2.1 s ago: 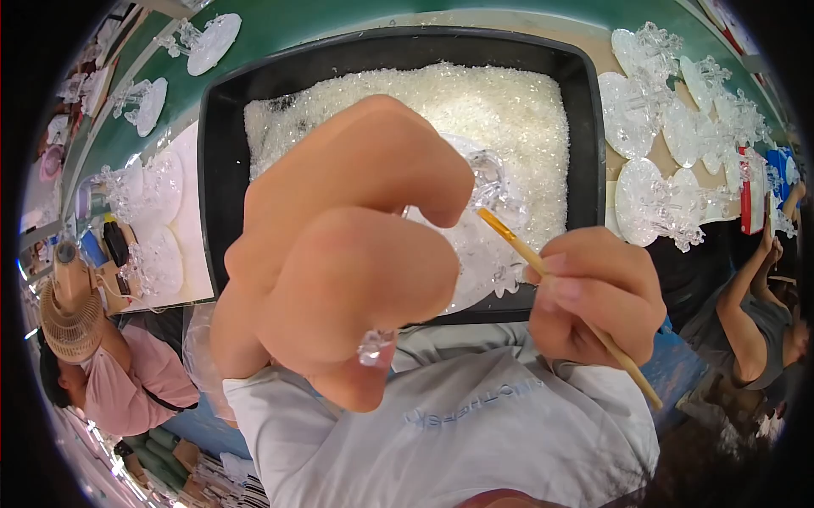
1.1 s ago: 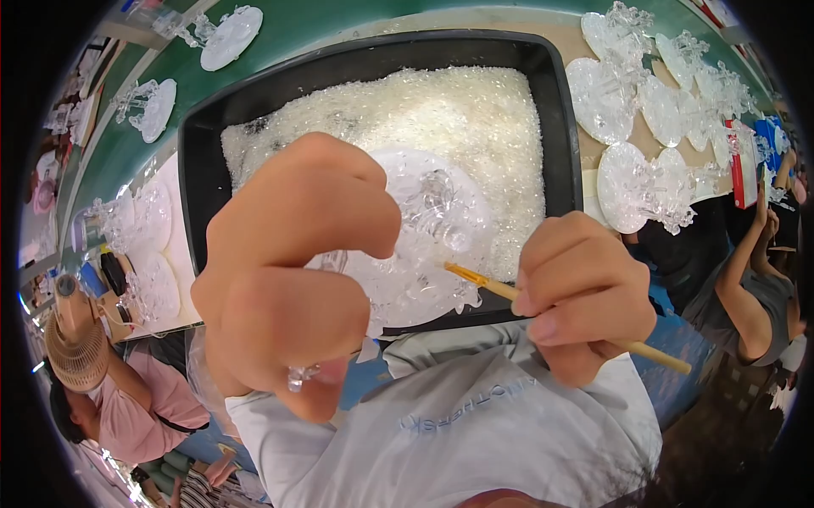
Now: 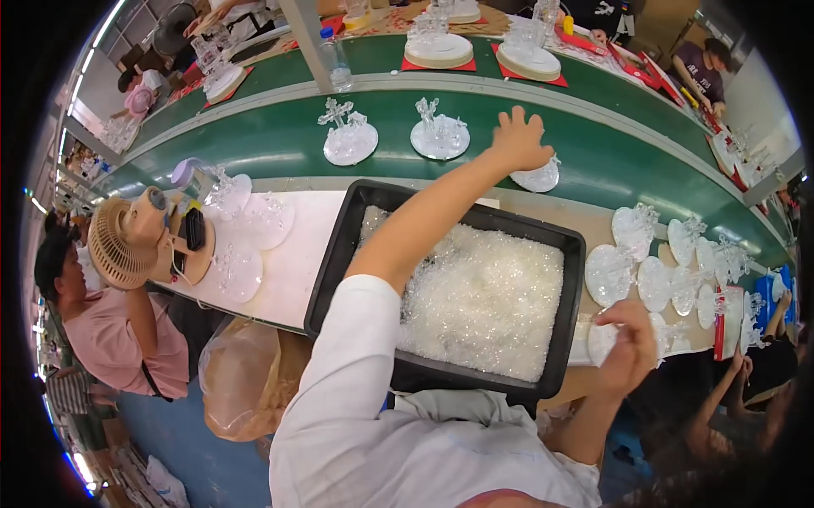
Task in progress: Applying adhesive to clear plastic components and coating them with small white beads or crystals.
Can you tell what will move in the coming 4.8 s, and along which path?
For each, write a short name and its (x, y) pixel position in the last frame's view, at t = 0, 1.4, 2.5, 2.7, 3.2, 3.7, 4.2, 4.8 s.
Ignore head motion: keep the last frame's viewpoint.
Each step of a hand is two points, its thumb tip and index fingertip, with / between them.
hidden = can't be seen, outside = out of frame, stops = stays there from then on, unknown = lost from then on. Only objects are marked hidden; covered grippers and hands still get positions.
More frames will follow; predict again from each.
thin wooden paintbrush: hidden (537, 330) (525, 288) (534, 283) (565, 334) (541, 365) (544, 356) (539, 358)
clear plastic figurine on round base: (535, 170) (590, 195) hidden hidden hidden hidden hidden hidden
clear plastic figurine on round base: (439, 135) (537, 265) (513, 319) (500, 311) (507, 310) (505, 307) (490, 285) (479, 289)
clear plastic figurine on round base: (350, 140) (383, 238) (397, 264) stops
left hand: (543, 151)/(532, 125) (423, 264)/(443, 241) (461, 334)/(465, 295) (463, 326)/(467, 285) (460, 318)/(473, 278) (472, 278)/(493, 251) (459, 276)/(475, 249) (437, 280)/(457, 260)
right hand: (624, 330)/(609, 314) (529, 324)/(525, 316) (515, 311)/(511, 296) (519, 291)/(532, 279) (551, 324)/(557, 322) (541, 340)/(544, 328) (554, 337)/(557, 320) (538, 332)/(539, 320)

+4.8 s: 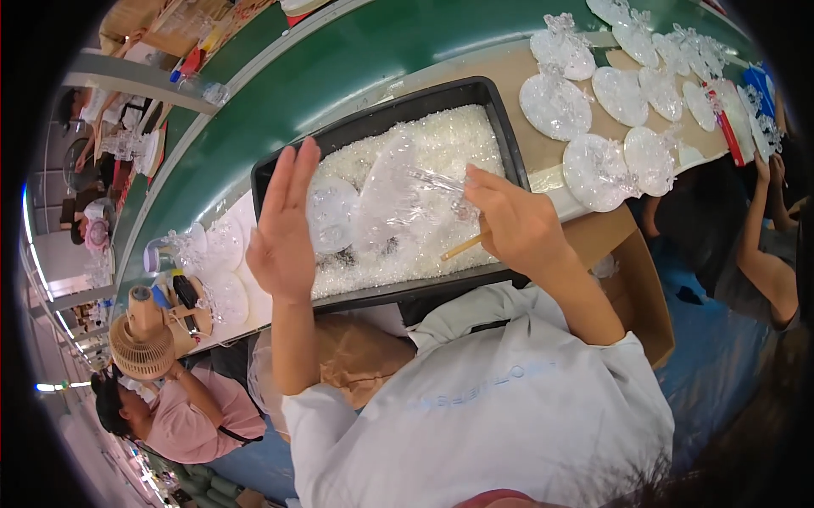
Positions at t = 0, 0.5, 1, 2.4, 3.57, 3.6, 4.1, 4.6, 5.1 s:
thin wooden paintbrush: (496, 232) (466, 156) (550, 187) (461, 266) (498, 221) (497, 224) (496, 230) (480, 243) (481, 229)
clear plastic figurine on round base: (397, 193) (443, 207) (394, 206) (385, 155) (389, 167) (389, 167) (393, 178) (396, 183) (395, 187)
left hand: (322, 214)/(355, 179) (363, 167)/(358, 129) (372, 147)/(365, 110) (351, 185)/(348, 173) (370, 196)/(336, 164) (369, 196)/(334, 164) (356, 192)/(342, 168) (352, 190)/(345, 165) (355, 184)/(328, 156)
right hand: (483, 204)/(466, 192) (448, 172)/(455, 157) (514, 147)/(485, 126) (431, 263)/(433, 243) (453, 216)/(453, 199) (454, 216)/(452, 199) (450, 212)/(448, 199) (438, 233)/(437, 220) (442, 212)/(443, 199)

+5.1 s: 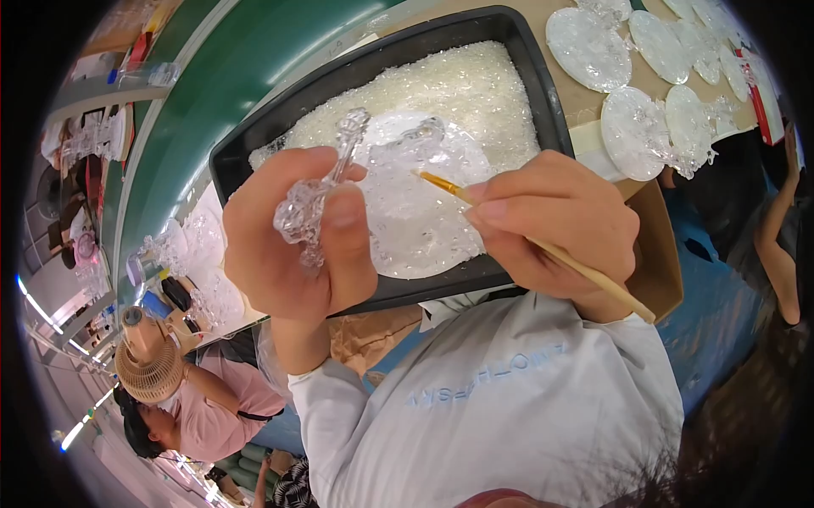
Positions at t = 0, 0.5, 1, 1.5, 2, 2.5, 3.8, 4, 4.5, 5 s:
thin wooden paintbrush: (534, 244) (547, 247) (550, 255) (549, 259) (538, 267) (539, 281) (586, 286) (591, 287) (591, 276) (575, 266)
clear plastic figurine on round base: (410, 190) (406, 189) (403, 189) (406, 190) (405, 190) (389, 188) (377, 204) (373, 228) (380, 262) (406, 270)
left hand: (343, 192)/(291, 153) (342, 193)/(310, 158) (334, 208)/(317, 180) (335, 212)/(316, 182) (336, 218)/(326, 192) (327, 222)/(317, 200) (287, 317)/(295, 234) (312, 344)/(294, 335) (349, 367)/(353, 410) (379, 334)/(409, 391)
right hand: (474, 208)/(483, 203) (493, 209)/(497, 204) (495, 229)/(499, 221) (486, 219)/(492, 214) (485, 227)/(495, 223) (494, 250)/(504, 245) (538, 265)/(582, 269) (533, 280)/(593, 281) (560, 288)/(612, 279) (524, 270)/(542, 259)

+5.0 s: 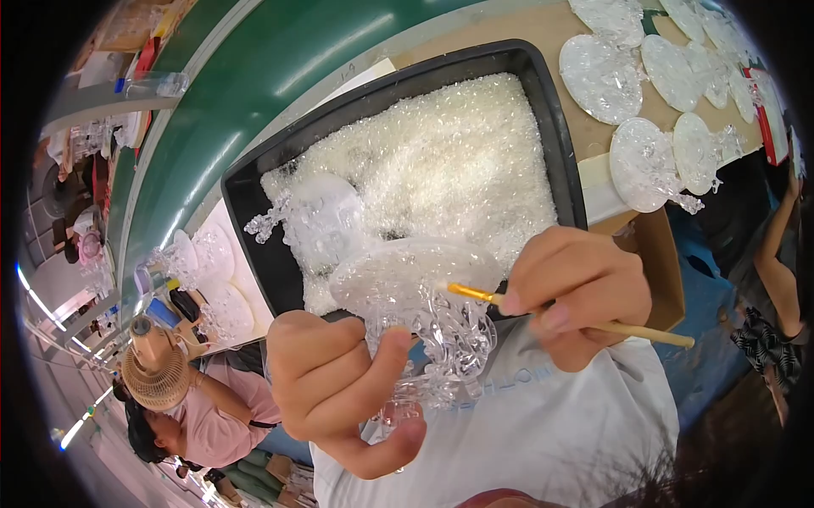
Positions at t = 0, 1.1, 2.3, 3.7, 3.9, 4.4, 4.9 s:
thin wooden paintbrush: (570, 319) (606, 254) (548, 254) (526, 167) (479, 204) (511, 233) (488, 248)
clear plastic figurine on round base: (417, 305) (303, 87) outside stops
clear plastic figurine on round base: (318, 220) (318, 220) (306, 226) (353, 217) (362, 221) (359, 228) (351, 222)
left hand: (393, 369)/(420, 421) outside (274, 221)/(266, 209) (325, 186)/(318, 168) (322, 203)/(313, 178) (307, 252)/(312, 205) (355, 250)/(320, 258)
right hand: (525, 319)/(541, 314) (595, 241)/(615, 218) (508, 237)/(509, 230) (519, 191)/(516, 186) (469, 217)/(466, 211) (501, 258)/(491, 248) (503, 256)/(479, 252)

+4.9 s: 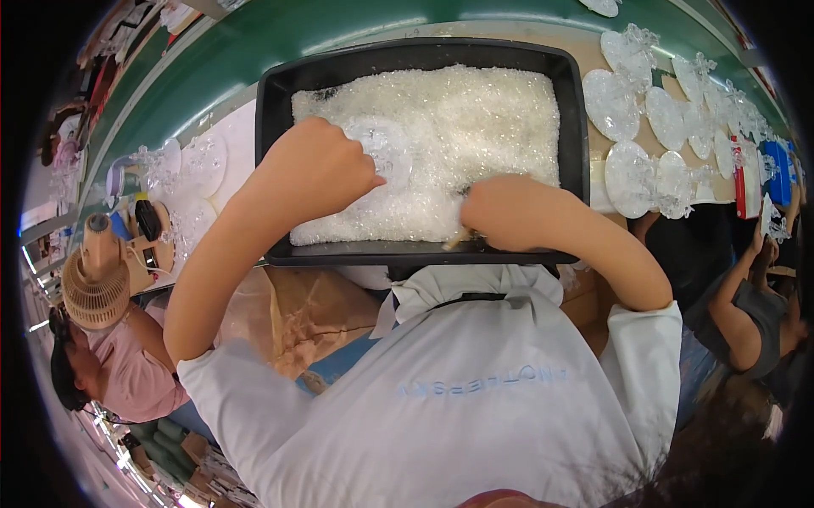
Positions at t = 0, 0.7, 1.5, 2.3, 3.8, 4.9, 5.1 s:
thin wooden paintbrush: (490, 216) (393, 167) (507, 177) (511, 171) (506, 213) (519, 217) (516, 221)
clear plastic figurine on round base: (375, 152) (389, 142) (408, 129) (392, 134) (411, 115) (418, 114) (419, 116)
left hand: (371, 180)/(331, 179) (263, 111)/(283, 117) (237, 178)/(246, 95) (195, 266)/(196, 177) (410, 107)/(351, 45) (435, 187)/(391, 191) (431, 188)/(396, 192)
right hand: (503, 224)/(479, 219) (369, 182)/(356, 169) (473, 124)/(462, 143) (472, 115)/(461, 128) (485, 207)/(490, 195) (488, 221)/(509, 203) (488, 225)/(508, 205)

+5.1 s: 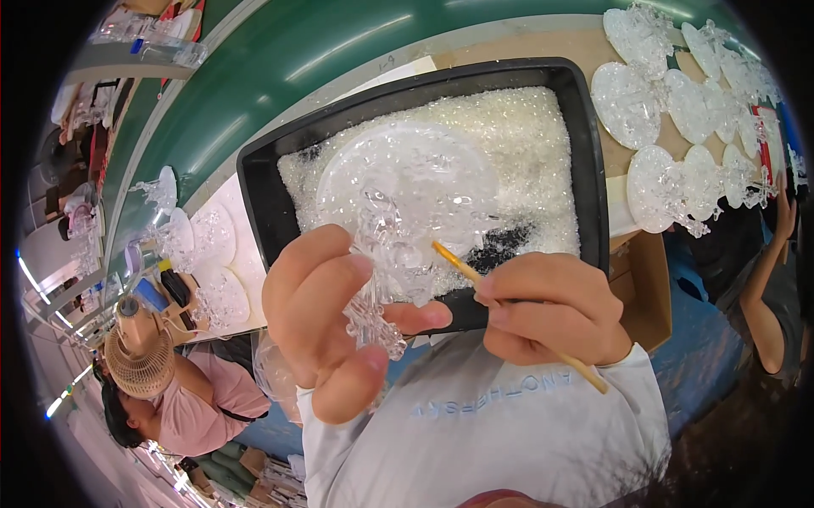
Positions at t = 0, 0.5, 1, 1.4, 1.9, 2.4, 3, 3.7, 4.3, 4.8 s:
thin wooden paintbrush: (519, 316) (548, 316) (566, 294) (570, 274) (552, 285) (550, 302) (575, 310) (594, 305) (609, 297) (590, 285)
clear plastic figurine on round base: (402, 212) (412, 214) (424, 225) (435, 234) (443, 247) (427, 248) (430, 243) (428, 245) (432, 269) (445, 279)
left hand: (431, 283)/(378, 368) (439, 299)/(425, 323) (437, 316)/(391, 314) (434, 324)/(360, 310) (438, 331)/(363, 313) (434, 334)/(368, 313) (435, 335)/(362, 325) (417, 333)/(368, 387) (411, 387)/(430, 437) (435, 359)/(466, 420)
right hand: (493, 313)/(508, 312) (502, 288)/(511, 290) (522, 270)/(533, 263) (526, 267)/(540, 258) (514, 266)/(523, 265) (517, 280)/(536, 274) (531, 283)/(559, 285) (553, 286)/(591, 285) (577, 299)/(621, 292) (551, 287)/(574, 279)

